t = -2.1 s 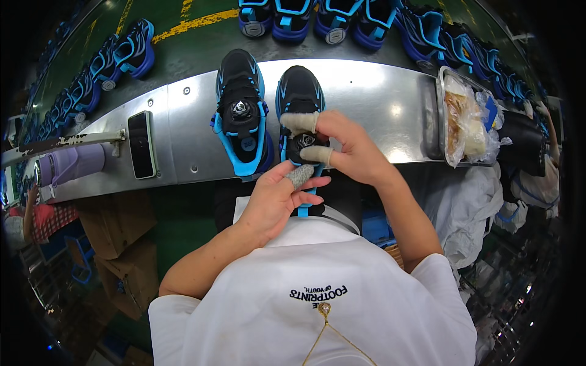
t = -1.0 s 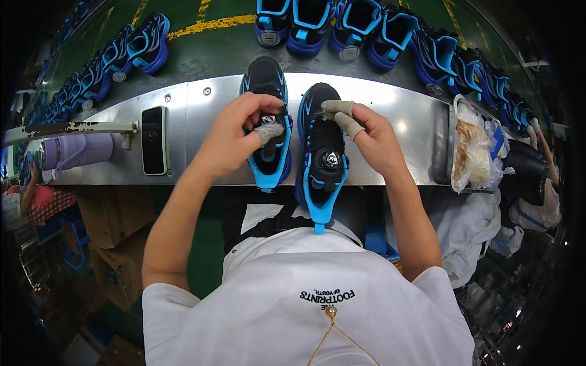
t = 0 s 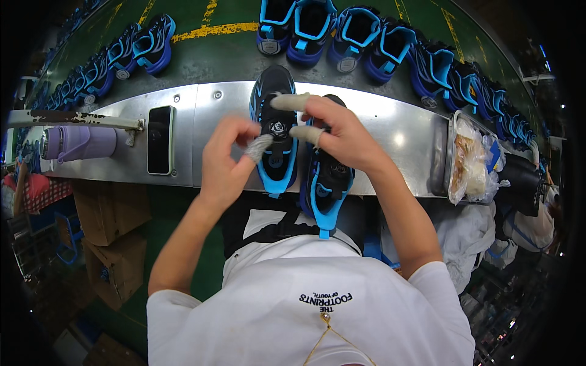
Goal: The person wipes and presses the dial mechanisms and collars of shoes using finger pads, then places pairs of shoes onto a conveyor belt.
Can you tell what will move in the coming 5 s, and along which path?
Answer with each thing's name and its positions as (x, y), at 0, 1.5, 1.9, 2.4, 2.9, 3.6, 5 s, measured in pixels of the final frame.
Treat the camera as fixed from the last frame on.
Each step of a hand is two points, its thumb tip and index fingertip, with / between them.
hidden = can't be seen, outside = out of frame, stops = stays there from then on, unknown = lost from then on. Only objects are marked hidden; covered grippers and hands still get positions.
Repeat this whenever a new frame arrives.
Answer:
black and blue dial sneaker: (276, 128) (180, 15) (163, 32) stops
black and blue dial sneaker: (328, 163) (213, 22) (195, 32) stops
black and blue dial sneaker: (275, 24) (275, 24) (257, 37) (269, 136) (276, 139) (273, 136) (287, 140)
black and blue dial sneaker: (311, 30) (311, 30) (291, 50) (315, 141) (320, 145) (321, 140) (333, 146)
left hand: (267, 147)/(265, 129) (207, 17)/(204, 17) (262, 50)/(264, 43) (256, 165)/(245, 146) (266, 147)/(285, 119) (297, 165)/(299, 123) (292, 148)/(297, 122)
right hand: (300, 128)/(285, 106) (310, 59)/(306, 43) (304, 75)/(287, 48) (341, 170)/(341, 124) (329, 143)/(321, 117) (310, 186)/(317, 137) (336, 161)/(325, 128)

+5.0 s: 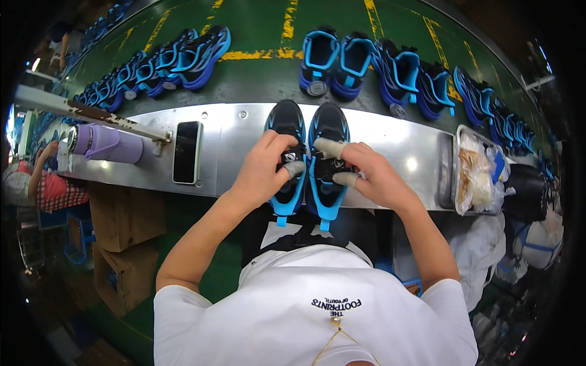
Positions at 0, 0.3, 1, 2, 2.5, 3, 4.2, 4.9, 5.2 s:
left hand: (290, 165)/(295, 141) (287, 166)/(294, 141) (283, 164)/(288, 142) (329, 189)/(338, 183) (329, 190)/(338, 183) (333, 201)/(339, 195) (287, 165)/(291, 135) (275, 169)/(266, 147) (273, 185)/(286, 184)
right hand: (333, 176)/(320, 143) (330, 180)/(319, 148) (329, 175)/(322, 149) (331, 172)/(325, 143) (329, 178)/(324, 158) (327, 171)/(325, 144) (334, 149)/(326, 137) (294, 158)/(277, 137) (286, 168)/(265, 145)

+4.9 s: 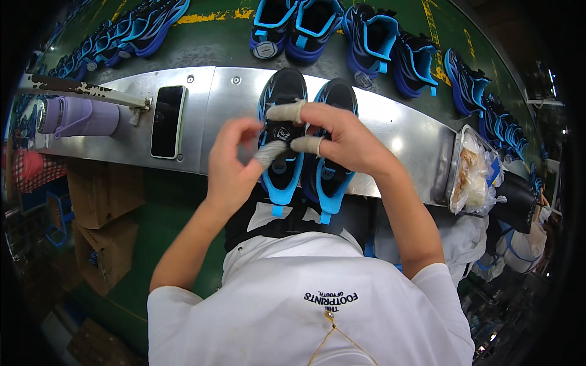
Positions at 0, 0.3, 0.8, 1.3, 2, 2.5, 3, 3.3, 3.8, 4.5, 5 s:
black and blue dial sneaker: (282, 135) (278, 138) (281, 133) (168, 55) outside stops
black and blue dial sneaker: (331, 151) (331, 151) (331, 151) (210, 68) (218, 8) stops
black and blue dial sneaker: (272, 25) (272, 25) (272, 25) (272, 25) (272, 25) (350, 23) (309, 125) (316, 140) (317, 139) (324, 143) (327, 142)
black and blue dial sneaker: (314, 29) (314, 29) (314, 29) (314, 29) (306, 28) (382, 44) (358, 134) (364, 147) (363, 151) (376, 158) (376, 161)
left hand: (272, 150)/(264, 124) (269, 169)/(283, 168) (319, 204)/(324, 183) (206, 38)/(182, 57) (240, 7)/(236, 1) (359, 45)/(357, 41) (310, 193)/(309, 175) (301, 155)/(309, 124) (320, 158)/(339, 129) (328, 154)/(344, 140) (335, 157)/(346, 152)
right hand: (297, 141)/(280, 114) (286, 152)/(264, 123) (282, 138)/(277, 116) (338, 84)/(334, 68) (299, 51)/(301, 26) (385, 75)/(389, 64) (363, 196)/(357, 186) (383, 173)/(388, 138) (368, 157)/(369, 136) (355, 186)/(371, 149) (373, 175)/(371, 161)

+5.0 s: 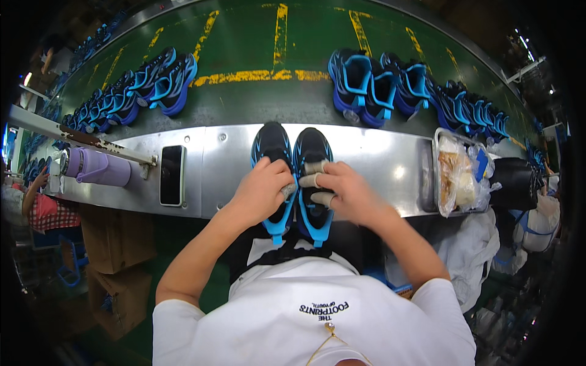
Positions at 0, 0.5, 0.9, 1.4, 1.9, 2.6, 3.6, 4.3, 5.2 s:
black and blue dial sneaker: (313, 183) (322, 187) (326, 190) (329, 190) (333, 188) (334, 188) (329, 184) (322, 184) (322, 184)
left hand: (280, 190)/(290, 183) (289, 191)/(299, 171) (287, 186)/(298, 168) (335, 226)/(341, 227) (332, 212)/(339, 209) (333, 210)/(339, 207) (326, 218)/(333, 217) (281, 183)/(291, 162) (284, 186)/(285, 167)
right hand: (317, 198)/(309, 185) (323, 199)/(316, 181) (327, 203)/(320, 185) (332, 203)/(321, 180) (335, 204)/(328, 186) (333, 205)/(326, 182) (325, 192)/(325, 168) (267, 140)/(266, 120) (268, 138)/(264, 122)

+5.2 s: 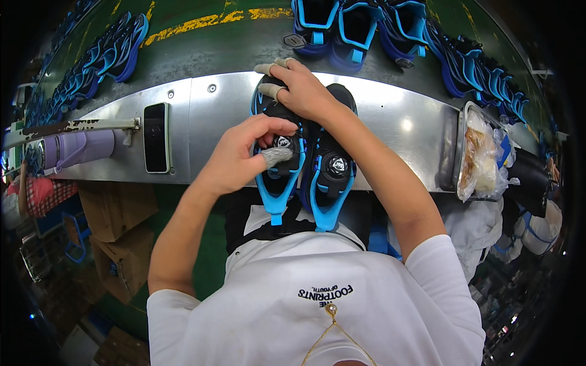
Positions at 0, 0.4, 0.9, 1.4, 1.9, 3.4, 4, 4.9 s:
black and blue dial sneaker: (279, 146) (279, 147) (278, 147) (282, 147) (278, 144) (282, 146) (281, 147) (145, 35)
black and blue dial sneaker: (403, 30) (403, 30) (403, 30) (403, 30) (403, 30) (403, 30) (403, 30) (372, 23)
left hand: (284, 159)/(286, 133) (285, 154)/(286, 121) (282, 162)/(282, 141) (284, 164)/(297, 153) (279, 146)/(265, 141) (262, 166)/(259, 156) (310, 212)/(322, 191) (238, 49)/(250, 25)
right hand: (264, 91)/(259, 71) (266, 89)/(260, 69) (265, 90)/(258, 69) (271, 88)/(265, 67) (288, 176)/(283, 127) (282, 140)/(279, 110) (276, 135)/(267, 123) (394, 45)/(405, 39)

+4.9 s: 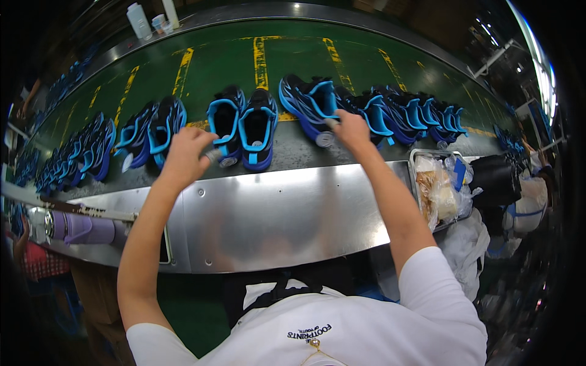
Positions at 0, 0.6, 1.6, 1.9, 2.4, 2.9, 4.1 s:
black and blue dial sneaker: (225, 124) (232, 164) (248, 231) (250, 229) (255, 230) (260, 228) (276, 228)
black and blue dial sneaker: (257, 130) (263, 130) (289, 219) (291, 221) (295, 222) (300, 224) (314, 224)
black and blue dial sneaker: (311, 108) (330, 114) stops
left hand: (205, 164)/(211, 142) (237, 191)/(244, 183) (241, 239)/(248, 216) (244, 244)/(259, 232) (265, 248)/(270, 221) (267, 240)/(276, 229) (276, 236)/(282, 214)
right hand: (331, 127)/(339, 117) (267, 168)/(268, 166) (294, 217)/(283, 200) (304, 238)/(286, 226) (299, 250)/(285, 232) (303, 254)/(302, 229) (320, 240)/(310, 219)

